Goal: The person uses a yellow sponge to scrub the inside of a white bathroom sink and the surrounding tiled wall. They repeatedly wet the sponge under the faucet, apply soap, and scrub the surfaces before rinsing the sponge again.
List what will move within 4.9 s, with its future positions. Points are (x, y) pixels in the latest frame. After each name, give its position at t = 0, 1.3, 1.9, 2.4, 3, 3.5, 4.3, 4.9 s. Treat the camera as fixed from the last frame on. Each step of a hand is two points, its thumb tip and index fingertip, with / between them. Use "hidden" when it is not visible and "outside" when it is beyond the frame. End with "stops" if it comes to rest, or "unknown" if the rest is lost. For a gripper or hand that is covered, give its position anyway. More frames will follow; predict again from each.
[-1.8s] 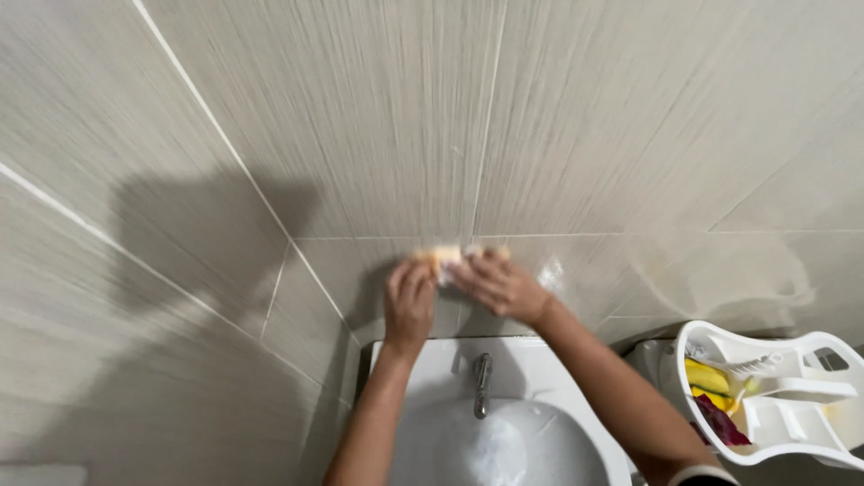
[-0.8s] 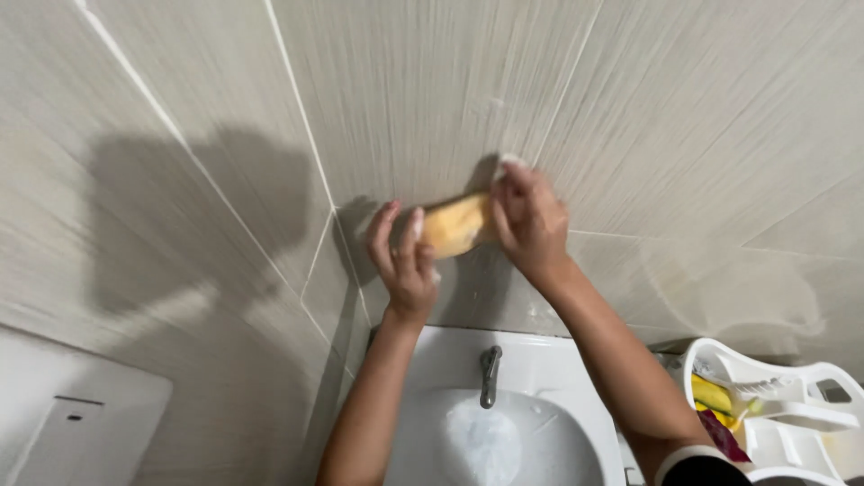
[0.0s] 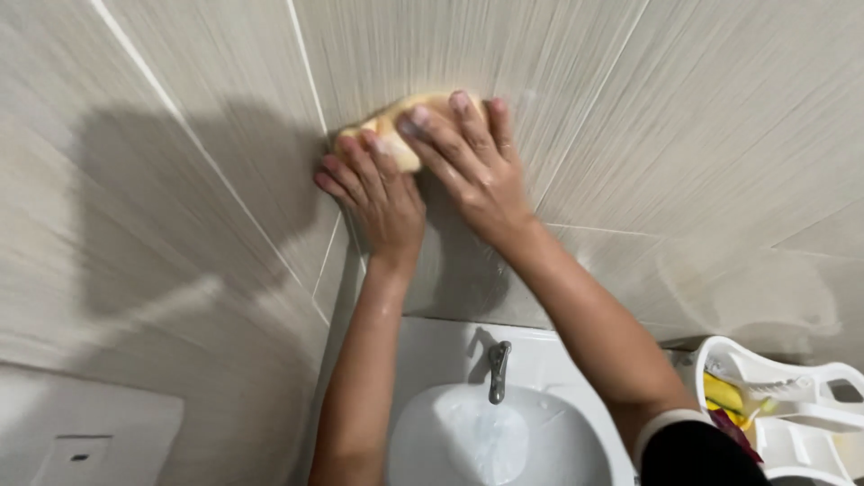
yellow sponge: (412, 128) (477, 292) (657, 229) (557, 282) (648, 151) (595, 264) (595, 293) (657, 272)
left hand: (404, 169)/(372, 137) (457, 309)/(468, 295) (648, 258)/(659, 222) (537, 287)/(542, 267) (609, 179)/(624, 161) (599, 280)/(596, 274) (585, 305)/(589, 295) (662, 287)/(663, 260)
right hand: (426, 149)/(400, 130) (489, 301)/(482, 303) (654, 235)/(657, 212) (556, 311)/(553, 280) (655, 172)/(655, 147) (611, 284)/(608, 282) (607, 317)/(594, 303) (645, 290)/(648, 279)

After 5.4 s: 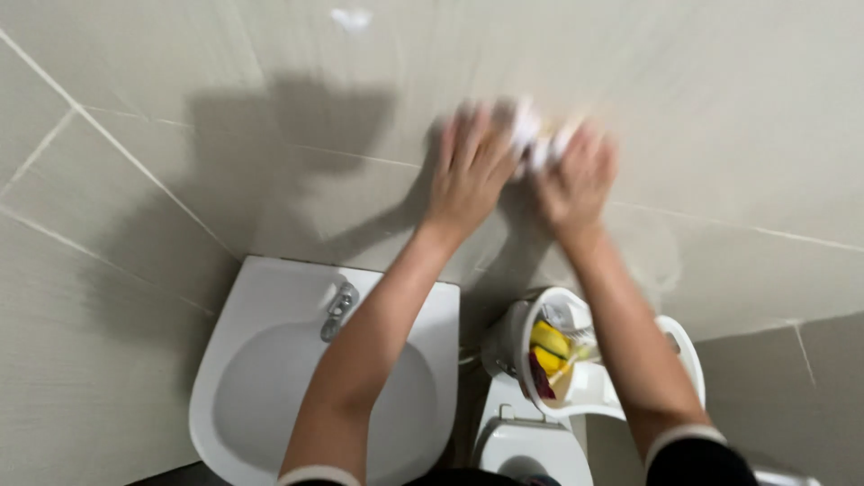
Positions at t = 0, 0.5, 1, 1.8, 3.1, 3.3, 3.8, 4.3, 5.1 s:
yellow sponge: (533, 143) (492, 248) (464, 104) (387, 181) (472, 205) (506, 246) (616, 126) (584, 207) (627, 241)
left hand: (523, 163)/(523, 127) (474, 262)/(480, 248) (456, 119)/(457, 96) (368, 190)/(363, 180) (453, 214)/(454, 186) (494, 255)/(502, 239) (605, 149)/(603, 128) (567, 215)/(571, 198) (605, 250)/(610, 240)
right hand: (532, 173)/(551, 146) (495, 266)/(487, 261) (457, 120)/(443, 107) (395, 203)/(383, 194) (469, 233)/(469, 225) (506, 261)/(507, 259) (593, 156)/(604, 135) (600, 223)/(593, 210) (629, 250)/(615, 239)

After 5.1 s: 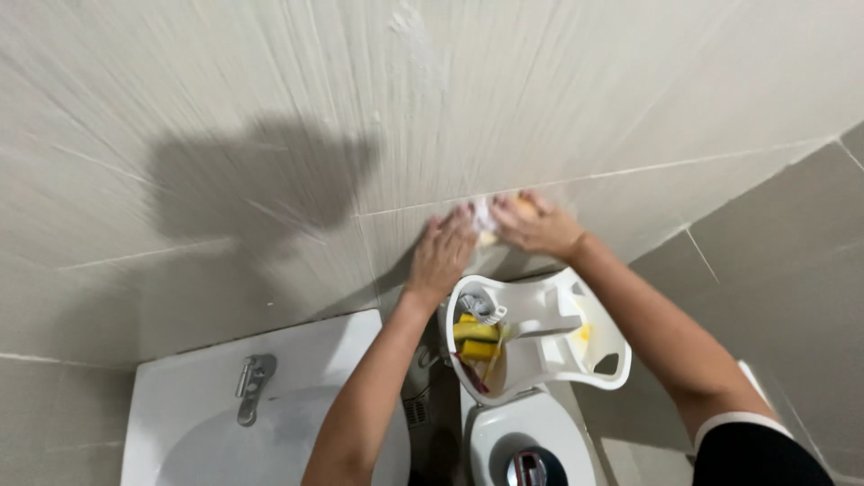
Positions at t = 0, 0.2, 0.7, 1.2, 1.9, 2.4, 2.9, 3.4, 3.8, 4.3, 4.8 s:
yellow sponge: (494, 220) (502, 124) (498, 231) (535, 270) (585, 313) (517, 159) (589, 111) (590, 216) (737, 56) (626, 219) (785, 96)
left hand: (475, 238)/(477, 226) (483, 134)/(481, 114) (482, 244)/(484, 237) (515, 270)/(519, 254) (579, 326)/(572, 286) (493, 188)/(485, 170) (586, 164)/(589, 120) (575, 239)/(595, 220) (693, 91)/(741, 52) (625, 234)/(642, 216) (806, 132)/(808, 97)
right hand: (502, 227)/(485, 220) (501, 120)/(505, 99) (502, 240)/(499, 237) (556, 243)/(539, 229) (587, 326)/(584, 313) (516, 196)/(515, 175) (563, 147)/(561, 118) (576, 226)/(578, 222) (718, 72)/(728, 63) (616, 224)/(618, 225) (772, 110)/(788, 101)

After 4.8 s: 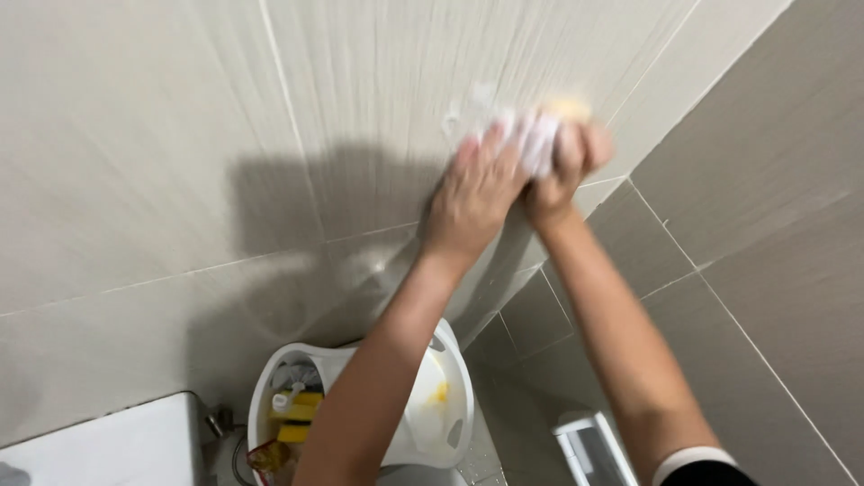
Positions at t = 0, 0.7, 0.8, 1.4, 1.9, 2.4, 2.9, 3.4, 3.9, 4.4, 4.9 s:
yellow sponge: (537, 135) (631, 103) (635, 112) (566, 175) (358, 279) (31, 145) (25, 294) outside outside outside outside
left hand: (533, 176)/(528, 138) (603, 133)/(635, 94) (604, 145)/(634, 108) (552, 204)/(560, 182) (346, 306)/(346, 293) outside outside outside outside outside outside
right hand: (552, 148)/(564, 139) (617, 85)/(640, 84) (627, 109)/(656, 89) (559, 174)/(571, 158) (377, 286)/(377, 280) (140, 172)/(107, 134) (157, 271)/(150, 265) outside outside outside outside

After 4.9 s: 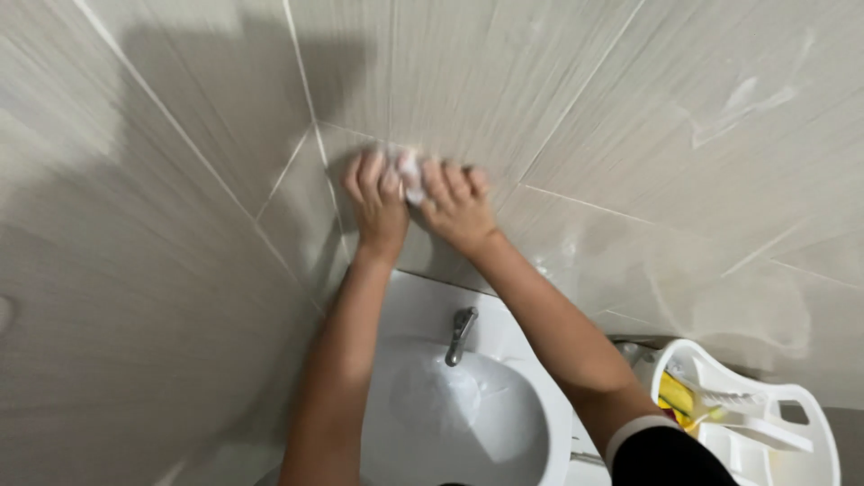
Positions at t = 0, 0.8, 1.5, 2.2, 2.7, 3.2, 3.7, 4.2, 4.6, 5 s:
yellow sponge: (412, 175) (434, 384) (440, 367) (428, 369) (417, 386) (442, 424) (456, 452) outside outside (232, 427)
chrome faucet lever: (464, 323) (467, 317) (482, 315) (482, 315) (466, 319) (473, 335) stops
left hand: (406, 170)/(393, 176) (429, 380)/(414, 368) (440, 360)/(434, 351) (426, 368)/(413, 348) (419, 385)/(401, 367) (443, 417)/(434, 396) (449, 450)/(429, 431) outside outside (239, 470)/(229, 441)
right hand: (416, 190)/(415, 182) (457, 323)/(467, 328) (460, 358)/(463, 354) (483, 341)/(472, 343) (446, 334)/(454, 328) (449, 451)/(442, 380) (465, 470)/(451, 431) outside/(356, 484) outside (256, 429)/(217, 439)

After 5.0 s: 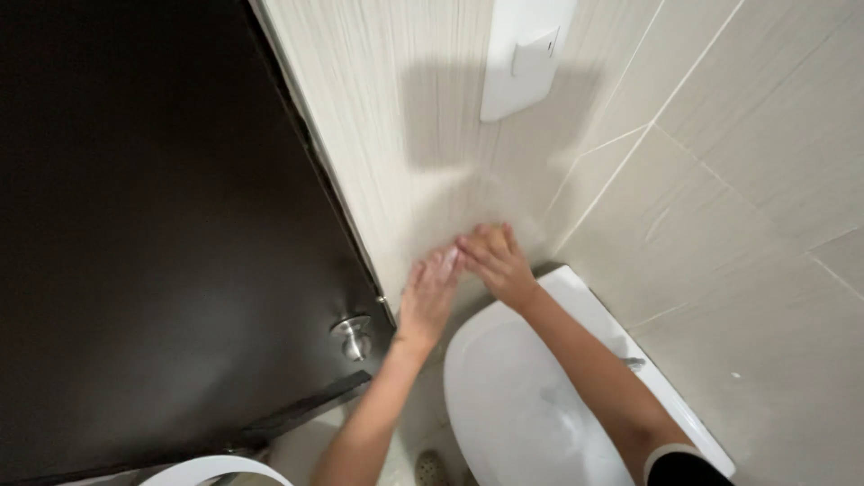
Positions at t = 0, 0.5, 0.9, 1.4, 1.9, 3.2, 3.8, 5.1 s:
yellow sponge: (466, 251) (433, 255) (473, 194) (521, 240) (576, 131) (583, 195) (500, 234) (445, 239)
left hand: (449, 278)/(460, 256) (429, 276)/(431, 253) (462, 228)/(466, 200) (512, 253)/(524, 235) (556, 174)/(567, 150) (564, 223)/(576, 202) (491, 267)/(499, 243) (420, 270)/(427, 264)
right hand: (473, 265)/(456, 250) (443, 252)/(431, 248) (479, 207)/(474, 194) (517, 237)/(519, 238) (548, 158)/(554, 139) (568, 206)/(557, 189) (495, 254)/(485, 238) (438, 256)/(440, 258)

